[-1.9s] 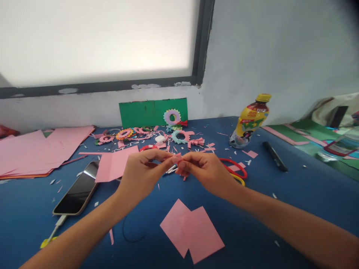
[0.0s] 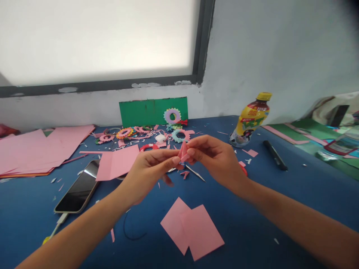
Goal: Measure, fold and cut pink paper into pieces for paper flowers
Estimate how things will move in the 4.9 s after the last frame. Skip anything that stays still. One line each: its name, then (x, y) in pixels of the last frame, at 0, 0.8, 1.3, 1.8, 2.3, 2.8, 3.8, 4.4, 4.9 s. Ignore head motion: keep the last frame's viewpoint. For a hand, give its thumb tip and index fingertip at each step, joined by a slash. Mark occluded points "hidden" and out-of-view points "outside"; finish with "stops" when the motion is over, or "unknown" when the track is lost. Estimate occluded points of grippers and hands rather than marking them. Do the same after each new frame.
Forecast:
small folded pink paper: (183, 152) (180, 152) (179, 153) (176, 163) (180, 156) (176, 163) (176, 162) (178, 161) (181, 161)
left hand: (181, 159)/(186, 153) (179, 155)/(182, 153) (179, 157)/(180, 158) (179, 160)/(181, 161) (182, 161)/(186, 163) (178, 164)/(180, 173) (187, 171)/(187, 151) (182, 168)/(177, 141) (180, 168)/(183, 150)
right hand: (187, 154)/(187, 147) (187, 152)/(187, 150) (185, 155)/(187, 147) (182, 160)/(186, 150) (183, 159)/(185, 149) (187, 172)/(177, 169) (179, 165)/(178, 168) (181, 165)/(178, 162) (185, 161)/(184, 158)

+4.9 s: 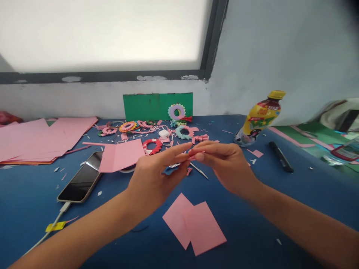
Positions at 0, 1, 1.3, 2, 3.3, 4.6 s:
small folded pink paper: (190, 155) (196, 154) (195, 154) (184, 158) hidden (174, 179)
pink paper square: (178, 220) (178, 220) (178, 220) (178, 220) (181, 192) (182, 193)
left hand: (188, 163)/(191, 145) (187, 160)/(187, 151) (189, 161)/(191, 152) (185, 159)/(184, 160) (175, 191)/(168, 186) (168, 192)/(176, 200)
right hand: (195, 156)/(194, 153) (194, 153)/(195, 153) (197, 155)/(199, 159) (184, 160)/(181, 158) (186, 177)/(184, 180) (196, 194)/(186, 194)

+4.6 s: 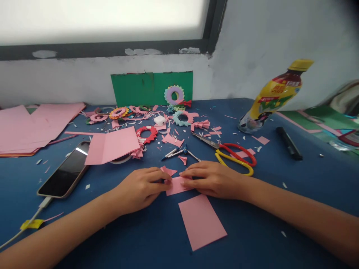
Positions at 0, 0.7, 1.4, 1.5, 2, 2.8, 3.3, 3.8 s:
pink paper square: (178, 185) (177, 187) (180, 188) (180, 188) (180, 189) (182, 201) (182, 191) (186, 189)
left hand: (162, 186)/(171, 193) (159, 190)/(170, 196) (151, 193)/(165, 192) (152, 191)/(163, 193) (168, 187)/(172, 185) (182, 192)/(183, 195) (170, 180)/(174, 175) (173, 183)/(178, 186)
right hand: (193, 186)/(182, 186) (197, 191)/(183, 189) (201, 193)/(194, 187) (198, 190)/(195, 186) (188, 184)/(186, 182) (185, 193)/(188, 198) (194, 181)/(194, 188) (198, 166)/(195, 171)

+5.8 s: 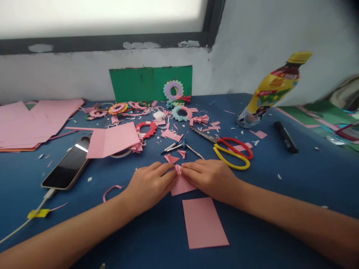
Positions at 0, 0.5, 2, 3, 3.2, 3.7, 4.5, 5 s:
pink paper square: (181, 182) (181, 182) (183, 181) (181, 179) (180, 176) stops
left hand: (176, 177)/(176, 174) (178, 180)/(178, 177) (175, 190)/(181, 180) (175, 189)/(176, 187) (176, 183)/(173, 184) (176, 182)/(180, 184) (179, 193)/(185, 184) (178, 193)/(185, 185)
right hand: (187, 174)/(183, 173) (185, 177)/(179, 173) (189, 184)/(190, 189) (192, 187)/(188, 184) (190, 180)/(190, 183) (187, 175)/(189, 178) (193, 181)/(186, 184) (193, 181)/(186, 183)

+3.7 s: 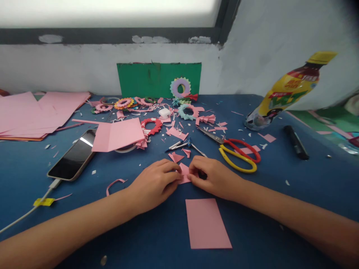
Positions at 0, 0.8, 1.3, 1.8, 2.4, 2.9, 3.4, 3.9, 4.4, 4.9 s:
left hand: (180, 180)/(183, 182) (182, 192)/(188, 183) (182, 191)/(188, 184) (178, 193)/(182, 190) (180, 180)/(180, 186) (179, 176)/(176, 180) (179, 176)/(180, 176) (167, 179)/(185, 179) (172, 182)/(185, 179) (180, 184)/(182, 185)
right hand: (191, 174)/(193, 178) (197, 180)/(190, 183) (197, 180)/(189, 182) (206, 184)/(195, 187) (193, 179)/(192, 181) (191, 173)/(194, 176) (186, 173)/(192, 172) (196, 173)/(193, 175) (197, 175)/(191, 176) (193, 177)/(191, 177)

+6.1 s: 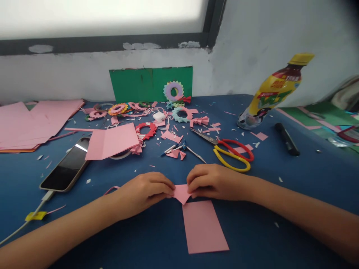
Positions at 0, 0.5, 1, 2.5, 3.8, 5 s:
pink paper square: (181, 193) (182, 192) (179, 179) (179, 170) (181, 152) (169, 167)
left hand: (170, 194)/(176, 199) (171, 186)/(178, 186) (167, 176)/(175, 180) (183, 174)/(183, 165) (186, 153)/(183, 154) (172, 164)/(175, 154)
right hand: (194, 195)/(190, 197) (193, 185)/(189, 187) (190, 173)/(184, 177) (181, 168)/(184, 164) (181, 155)/(182, 162) (203, 213)/(200, 211)

